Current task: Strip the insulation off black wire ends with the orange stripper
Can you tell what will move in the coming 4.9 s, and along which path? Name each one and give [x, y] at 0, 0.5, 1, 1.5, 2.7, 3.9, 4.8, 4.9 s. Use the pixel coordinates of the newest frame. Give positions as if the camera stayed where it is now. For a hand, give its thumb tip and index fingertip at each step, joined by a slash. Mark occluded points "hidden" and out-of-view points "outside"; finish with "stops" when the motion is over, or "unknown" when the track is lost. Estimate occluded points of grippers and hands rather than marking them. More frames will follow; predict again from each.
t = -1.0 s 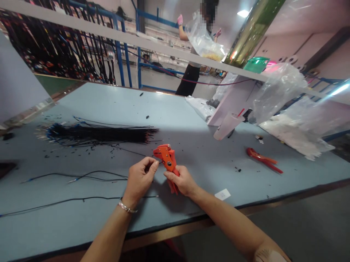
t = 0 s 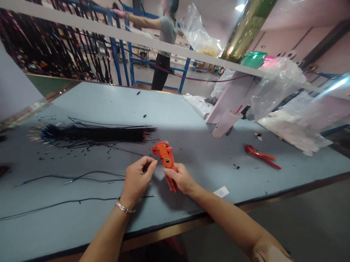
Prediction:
right hand: [163, 170]/[169, 179] [163, 171]/[165, 175] [163, 171]/[166, 178] [164, 172]/[163, 174] [166, 173]/[161, 173] [166, 172]/[162, 174] [164, 172]/[163, 175] [165, 173]/[164, 177]

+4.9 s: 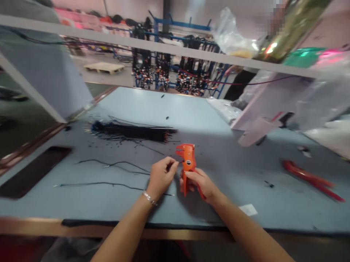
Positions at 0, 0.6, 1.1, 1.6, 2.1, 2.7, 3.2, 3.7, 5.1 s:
thin black wire: [153, 150] [144, 149] [147, 148] [145, 148] stops
left hand: [173, 163]/[172, 169] [167, 159]/[167, 165] [167, 158]/[167, 166] [165, 157]/[164, 162] [164, 157]/[163, 163] [162, 157]/[161, 165] [164, 159]/[159, 168] [164, 158]/[162, 165] [164, 158]/[162, 163]
right hand: [179, 173]/[178, 177] [183, 168]/[178, 169] [182, 172]/[178, 172] [189, 171]/[186, 169] [183, 178]/[184, 179] [188, 181]/[183, 182] [187, 184]/[183, 184] [185, 174]/[191, 181] [182, 178]/[183, 181]

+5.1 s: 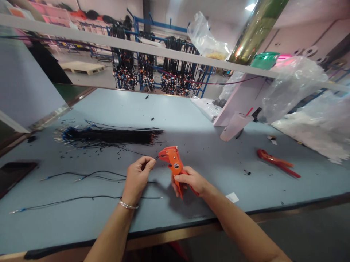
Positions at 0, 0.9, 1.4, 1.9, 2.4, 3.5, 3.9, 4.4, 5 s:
orange wire stripper with oval label: [177, 167] [188, 153] [178, 163] [177, 166] [178, 163] [173, 167] [173, 169] [178, 167] [177, 167]
thin black wire: [133, 152] [130, 151] [131, 151] [135, 153] [137, 153] [138, 153] [138, 157] [137, 159] [137, 159]
left hand: [155, 161]/[154, 166] [152, 161]/[152, 165] [151, 158]/[151, 163] [156, 162]/[156, 167] [157, 166]/[158, 171] [162, 169]/[162, 175] [165, 171]/[165, 176] [167, 171]/[168, 172] [167, 172]/[169, 172]
right hand: [174, 180]/[175, 183] [181, 162]/[181, 168] [176, 174]/[174, 176] [173, 178]/[171, 178] [175, 174]/[169, 173] [169, 179]/[172, 180] [168, 179]/[175, 186] [173, 177]/[174, 184] [172, 176]/[175, 185]

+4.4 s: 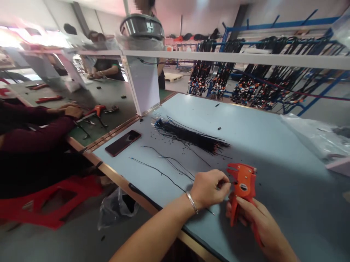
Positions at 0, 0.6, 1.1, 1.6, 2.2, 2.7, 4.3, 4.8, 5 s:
orange wire stripper with oval label: [244, 190] [242, 189] [245, 190] [246, 191] [244, 190] [246, 188] [298, 173] outside outside
right hand: [234, 196]/[230, 204] [233, 195]/[230, 205] [235, 195]/[234, 210] [237, 197]/[229, 201] [236, 196]/[230, 202] [236, 189]/[234, 204] [283, 182]/[290, 185] outside outside

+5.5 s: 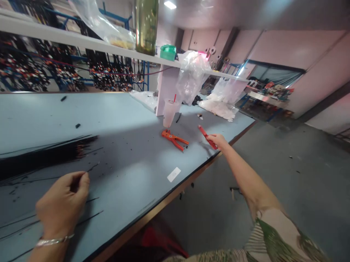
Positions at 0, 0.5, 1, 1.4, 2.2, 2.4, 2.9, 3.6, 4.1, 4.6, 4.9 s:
red and orange wire stripper: [208, 138] [130, 158] [41, 177] [106, 160] [59, 198] [65, 189] [82, 174] [74, 178] [80, 176] [84, 176] [85, 176]
thin black wire: [38, 180] [36, 184] [29, 187] [34, 185] [32, 189] [29, 190] [41, 185] stops
left hand: [86, 177]/[83, 175] [87, 179]/[88, 179] [88, 181]/[91, 181] [85, 180]/[89, 181] [86, 180]/[89, 179] [79, 181]/[83, 181] [85, 181]/[89, 183] [96, 181]/[101, 182] stops
right hand: [206, 137]/[205, 138] [157, 145]/[151, 145] [130, 169]/[124, 163] [122, 174]/[130, 172] [123, 192]/[106, 195] [122, 195]/[108, 192] [123, 191]/[115, 181] [122, 192]/[112, 184] [120, 191]/[115, 185] [118, 191]/[120, 188] [117, 189]/[122, 187]

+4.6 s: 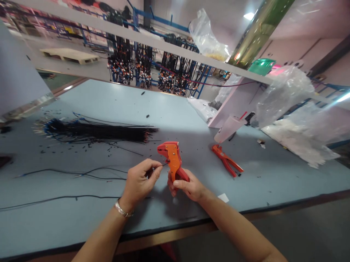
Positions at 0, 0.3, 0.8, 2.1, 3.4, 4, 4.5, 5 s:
red and orange wire stripper: [175, 164] [175, 164] [174, 162] [175, 164] [170, 170] [171, 169] [171, 169] [173, 165]
left hand: [160, 168]/[161, 170] [159, 167]/[160, 170] [157, 165]/[159, 167] [145, 158]/[144, 160] [149, 161]/[149, 165] [147, 161]/[146, 166] [147, 161]/[146, 165] [145, 160]/[143, 163]
right hand: [174, 184]/[171, 180] [173, 181]/[172, 181] [172, 178]/[174, 179] [176, 179]/[172, 180] [176, 187]/[169, 187] [178, 186]/[168, 185] [176, 186]/[171, 187] [178, 182]/[170, 180]

